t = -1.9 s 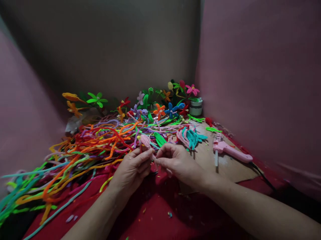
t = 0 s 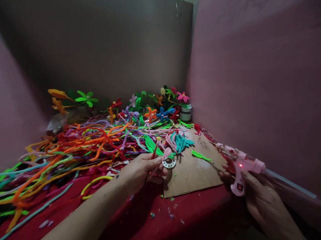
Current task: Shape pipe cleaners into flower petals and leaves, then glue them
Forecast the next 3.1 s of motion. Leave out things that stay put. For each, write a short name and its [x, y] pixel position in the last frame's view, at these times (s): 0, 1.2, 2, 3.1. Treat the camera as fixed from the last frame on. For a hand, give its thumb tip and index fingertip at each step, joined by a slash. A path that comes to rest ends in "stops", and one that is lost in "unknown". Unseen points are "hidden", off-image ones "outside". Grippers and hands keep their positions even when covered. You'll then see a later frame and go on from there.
pink hot glue gun: [242, 165] [172, 143] [166, 143] [147, 136]
pink pipe cleaner petal: [167, 154] [183, 169] [181, 167] [118, 125]
thin stem with yellow flower center: [155, 148] [164, 165] [164, 163] [96, 131]
left hand: [165, 158]/[165, 167] [174, 177]/[168, 190] [170, 175]/[162, 189] [118, 134]/[120, 141]
right hand: [238, 170]/[235, 166] [199, 158]/[192, 151] [177, 143]/[177, 150] [152, 142]/[150, 139]

